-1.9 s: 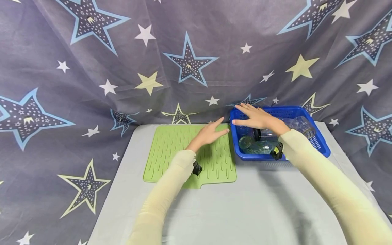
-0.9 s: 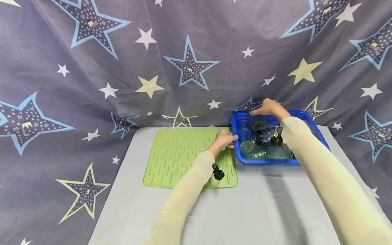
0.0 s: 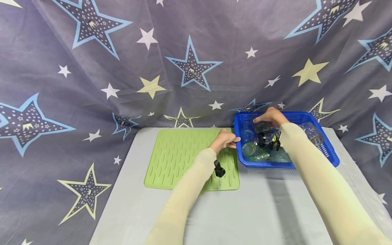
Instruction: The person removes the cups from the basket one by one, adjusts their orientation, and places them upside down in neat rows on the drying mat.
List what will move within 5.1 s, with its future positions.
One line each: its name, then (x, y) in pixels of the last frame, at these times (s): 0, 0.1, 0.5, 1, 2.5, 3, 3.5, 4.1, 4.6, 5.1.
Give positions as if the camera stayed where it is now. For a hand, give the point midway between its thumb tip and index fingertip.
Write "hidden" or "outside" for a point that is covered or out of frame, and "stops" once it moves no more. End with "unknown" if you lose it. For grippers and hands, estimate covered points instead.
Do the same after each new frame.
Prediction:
amber glass cup: (262, 126) (262, 126) (262, 126) (261, 127) (267, 108) (264, 108) (255, 111) (253, 118) (247, 122) (248, 125)
right hand: (255, 119) (254, 121) (252, 121) (253, 123) (261, 108) (256, 108) (249, 111) (246, 118) (242, 123) (243, 123)

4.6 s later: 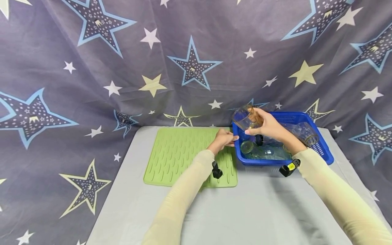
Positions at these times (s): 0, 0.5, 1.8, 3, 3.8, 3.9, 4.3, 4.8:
amber glass cup: (246, 118) (246, 120) (249, 122) (248, 122) (240, 127) (239, 127) (237, 125) (233, 121)
left hand: (231, 136) (231, 136) (231, 136) (248, 119) (241, 125) (240, 125) (235, 122) (228, 117)
right hand: (240, 121) (242, 121) (244, 122) (241, 125) (234, 125) (233, 124) (230, 123) (229, 118)

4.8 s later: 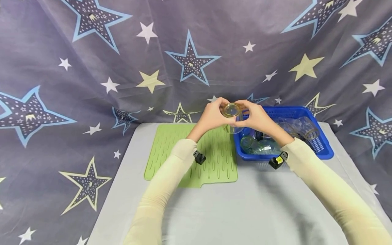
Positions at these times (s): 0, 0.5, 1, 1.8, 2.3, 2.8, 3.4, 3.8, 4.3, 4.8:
amber glass cup: (233, 117) (223, 116) (211, 117) (199, 124) (191, 128) (182, 130) (174, 125) (170, 127) stops
left hand: (227, 113) (217, 111) (207, 110) (196, 120) (188, 122) (180, 122) (170, 120) (167, 123) (165, 123) (164, 123)
right hand: (228, 114) (231, 115) (235, 120) (240, 134) (242, 139) (245, 143) (245, 145) stops

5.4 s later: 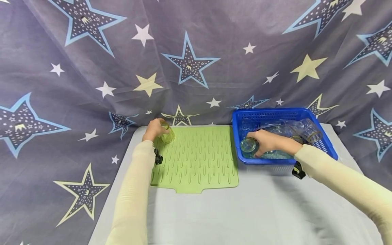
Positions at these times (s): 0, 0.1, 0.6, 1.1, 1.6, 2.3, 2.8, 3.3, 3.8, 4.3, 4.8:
green glass cup: (250, 146) (250, 146) (250, 144) (247, 143) (247, 137) (244, 124) (243, 122) (240, 122) (238, 123) (236, 126) (236, 127)
left hand: (162, 126) (162, 126) (162, 126) (162, 126) (161, 125) (161, 125) (163, 122) (186, 106) (217, 105) (238, 110) (239, 112)
right hand: (244, 150) (244, 149) (245, 144) (243, 142) (243, 134) (242, 122) (241, 121) (237, 122) (234, 122) (229, 124) (229, 123)

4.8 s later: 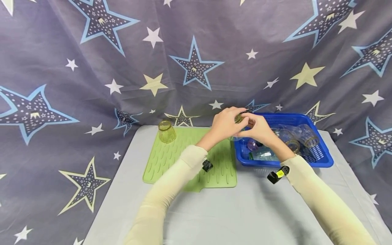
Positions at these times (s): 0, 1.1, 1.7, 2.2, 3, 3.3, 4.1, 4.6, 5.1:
green glass cup: (237, 127) (233, 125) (224, 122) (213, 125) (193, 130) (189, 130) (185, 131) stops
left hand: (241, 114) (233, 112) (223, 112) (212, 117) (194, 120) (190, 120) (185, 122) (185, 125) (185, 126)
right hand: (230, 124) (226, 123) (234, 122) (249, 127) (258, 133) (258, 134) (259, 137) stops

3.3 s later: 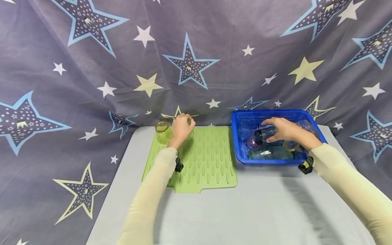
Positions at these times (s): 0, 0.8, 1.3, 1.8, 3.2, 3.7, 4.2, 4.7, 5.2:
smoky gray glass cup: (267, 135) (267, 135) (267, 136) (268, 136) (268, 135) (269, 135) (273, 132) (273, 128) (270, 128)
left hand: (187, 120) (182, 122) (182, 125) stops
right hand: (257, 133) (258, 135) (259, 137) (261, 136) (261, 136) (262, 135) (268, 132) (271, 126) (270, 125)

